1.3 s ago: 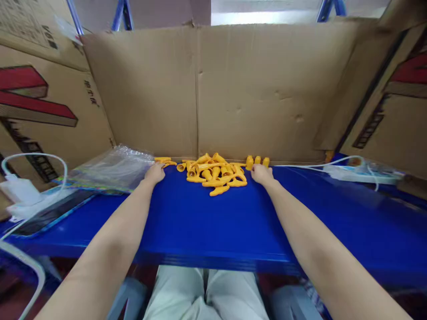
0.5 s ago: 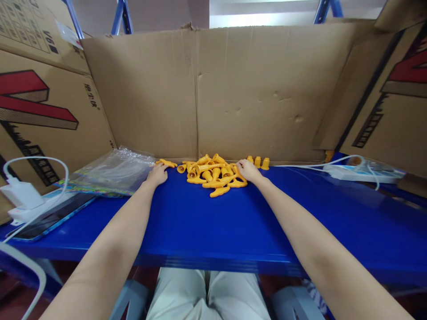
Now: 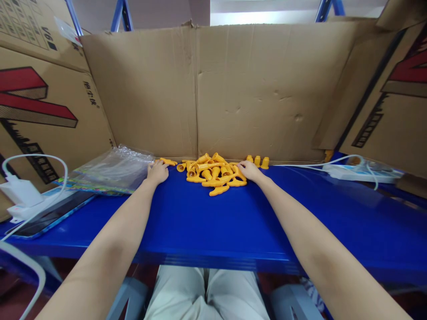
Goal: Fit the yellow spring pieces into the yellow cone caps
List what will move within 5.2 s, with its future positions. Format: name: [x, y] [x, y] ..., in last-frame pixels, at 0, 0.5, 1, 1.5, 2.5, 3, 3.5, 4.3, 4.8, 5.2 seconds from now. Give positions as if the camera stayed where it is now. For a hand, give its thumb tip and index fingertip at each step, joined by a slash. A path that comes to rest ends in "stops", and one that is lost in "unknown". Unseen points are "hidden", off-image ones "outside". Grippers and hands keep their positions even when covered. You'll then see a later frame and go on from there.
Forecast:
yellow T-handle spring piece: [188, 164] [187, 163] [182, 163] [177, 150] [195, 144] [196, 156] [194, 163] [193, 161] [196, 164] [197, 162]
yellow cone cap: [181, 167] [183, 168] [183, 164] [185, 149] [209, 153] [211, 161] [210, 165] [211, 159] [213, 162] [215, 160]
left hand: [166, 168]/[170, 166] [181, 169]/[184, 166] [185, 163]/[181, 162] [183, 151]/[180, 150] [197, 154]/[203, 148] [197, 163]/[198, 155] [194, 167]/[195, 161] [196, 165]/[196, 160] [201, 169]/[198, 166] [203, 167]/[200, 164]
right hand: [238, 165]/[235, 168] [238, 165]/[235, 169] [237, 161]/[232, 161] [220, 153]/[216, 154] [212, 157]/[206, 149] [216, 164]/[213, 161] [210, 167]/[210, 163] [216, 158]/[212, 160] [216, 162]/[214, 160] [221, 160]/[217, 158]

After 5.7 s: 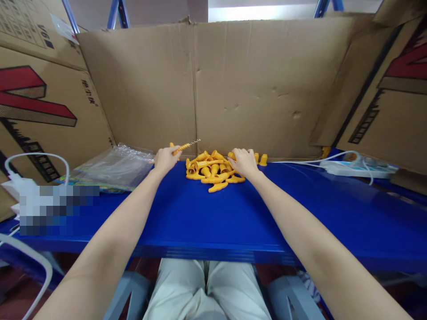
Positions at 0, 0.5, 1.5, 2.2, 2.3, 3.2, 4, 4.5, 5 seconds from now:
yellow T-handle spring piece: [179, 148] [163, 154] [166, 156] [169, 162] [170, 163] hidden hidden hidden hidden
yellow cone cap: [232, 156] [241, 147] [254, 160] stops
yellow T-handle spring piece: hidden hidden hidden hidden [233, 164] [213, 161] [205, 163] stops
yellow cone cap: hidden hidden hidden hidden [241, 165] [221, 161] [219, 163] [220, 161] [221, 166]
left hand: [180, 152]/[179, 148] [167, 159]/[169, 153] [165, 167]/[169, 160] [168, 161]/[172, 160] [169, 161]/[173, 160] [211, 163]/[219, 149] [206, 167]/[209, 160] [209, 164]/[210, 160] [205, 167]/[210, 153]
right hand: [231, 157]/[233, 156] [238, 148]/[240, 147] [256, 167]/[259, 161] [238, 164]/[235, 163] [234, 167]/[232, 163] [225, 163]/[215, 157] [224, 164]/[221, 163] [225, 161]/[222, 161] [220, 170]/[218, 166]

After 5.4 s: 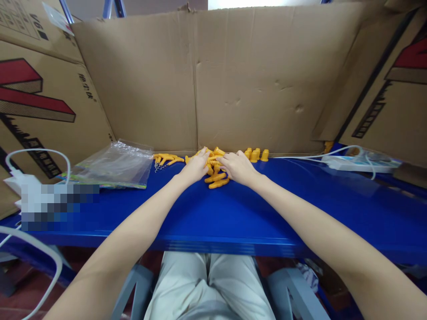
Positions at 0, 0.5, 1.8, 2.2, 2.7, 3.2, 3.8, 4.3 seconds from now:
yellow T-handle spring piece: [209, 159] [206, 161] [205, 162] [206, 160] [205, 158] [207, 164] [195, 158] [179, 152]
yellow cone cap: [221, 160] [220, 161] [220, 158] [222, 159] [221, 157] [226, 155] [226, 154] [249, 148]
left hand: [206, 165]/[212, 153] [205, 167]/[210, 162] [206, 169]/[208, 171] [206, 163]/[211, 153] [207, 163]/[209, 157] [210, 170]/[208, 173] [195, 159]/[196, 158] [182, 154]/[183, 153]
right hand: [222, 165]/[218, 163] [221, 165]/[219, 162] [226, 160]/[218, 158] [224, 162]/[222, 160] [228, 156]/[221, 156] [231, 155]/[225, 154] [228, 158]/[224, 154] [244, 149]/[247, 148]

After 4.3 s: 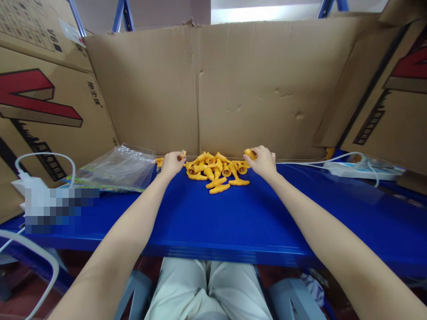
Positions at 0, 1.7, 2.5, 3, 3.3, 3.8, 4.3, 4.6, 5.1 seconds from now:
yellow T-handle spring piece: [181, 156] [172, 161] hidden hidden hidden hidden hidden hidden hidden
yellow cone cap: [250, 154] [264, 161] stops
yellow T-handle spring piece: hidden hidden [195, 160] [203, 144] [200, 149] [198, 154] [197, 158] stops
yellow cone cap: hidden hidden [202, 157] [214, 151] [214, 155] [212, 157] stops
left hand: [184, 158]/[184, 158] [173, 169]/[178, 167] [194, 159]/[196, 153] [197, 157]/[200, 142] [197, 158]/[198, 141] [200, 160]/[199, 142] [200, 162]/[197, 148] stops
right hand: [245, 154]/[248, 153] [266, 157]/[265, 159] [239, 164]/[239, 164] [216, 155]/[214, 150] [215, 159]/[212, 154] [214, 160]/[211, 155] stops

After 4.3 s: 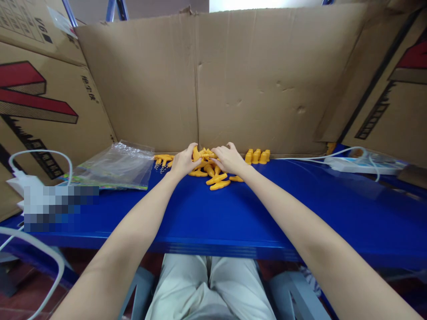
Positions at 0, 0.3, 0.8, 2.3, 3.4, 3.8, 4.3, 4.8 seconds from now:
yellow T-handle spring piece: [196, 155] [197, 155] [195, 155] [179, 149] [173, 151] [174, 156] stops
yellow cone cap: [211, 155] [212, 156] [213, 156] [278, 156] [271, 157] stops
yellow T-handle spring piece: [237, 179] [237, 179] [237, 179] [237, 179] [237, 179] [237, 179] [237, 179] [238, 163]
yellow cone cap: [234, 165] [234, 165] [234, 165] [234, 165] [234, 165] [234, 165] [235, 165] [235, 144]
left hand: [200, 159]/[197, 144] [199, 159]/[196, 145] [199, 159]/[196, 146] [179, 156]/[183, 152] [173, 161]/[176, 155] [173, 168]/[178, 158] [174, 168]/[178, 161] [197, 152]/[201, 148]
right hand: [214, 158]/[211, 152] [214, 159]/[213, 155] [213, 159]/[211, 152] [274, 156]/[277, 156] [272, 165]/[269, 162] [272, 158]/[269, 158] [227, 166]/[238, 169] [233, 149]/[236, 148]

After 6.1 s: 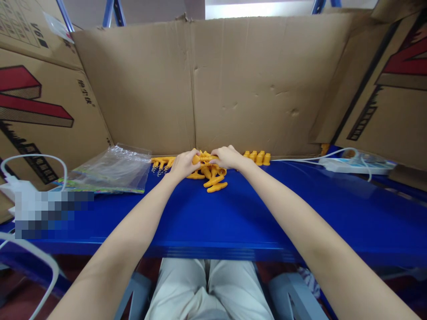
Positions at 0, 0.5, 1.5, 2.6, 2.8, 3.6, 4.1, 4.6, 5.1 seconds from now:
yellow T-handle spring piece: [197, 159] [196, 158] [195, 162] [195, 161] [196, 159] [195, 168] [191, 161] [167, 157] [167, 162]
yellow cone cap: [212, 158] [210, 156] [211, 160] [212, 159] [212, 157] [215, 158] [223, 148] [257, 158] [245, 162]
left hand: [197, 162]/[199, 156] [197, 162]/[197, 157] [199, 167]/[197, 164] [198, 167]/[196, 162] [198, 163]/[196, 156] [202, 165]/[200, 169] [190, 164]/[193, 160] [171, 157]/[172, 155] [171, 166]/[172, 161]
right hand: [210, 161]/[211, 159] [211, 156]/[211, 155] [211, 162]/[211, 160] [213, 159]/[210, 159] [212, 158]/[210, 155] [215, 152]/[211, 154] [223, 149]/[223, 146] [254, 158]/[257, 158] [243, 163]/[246, 159]

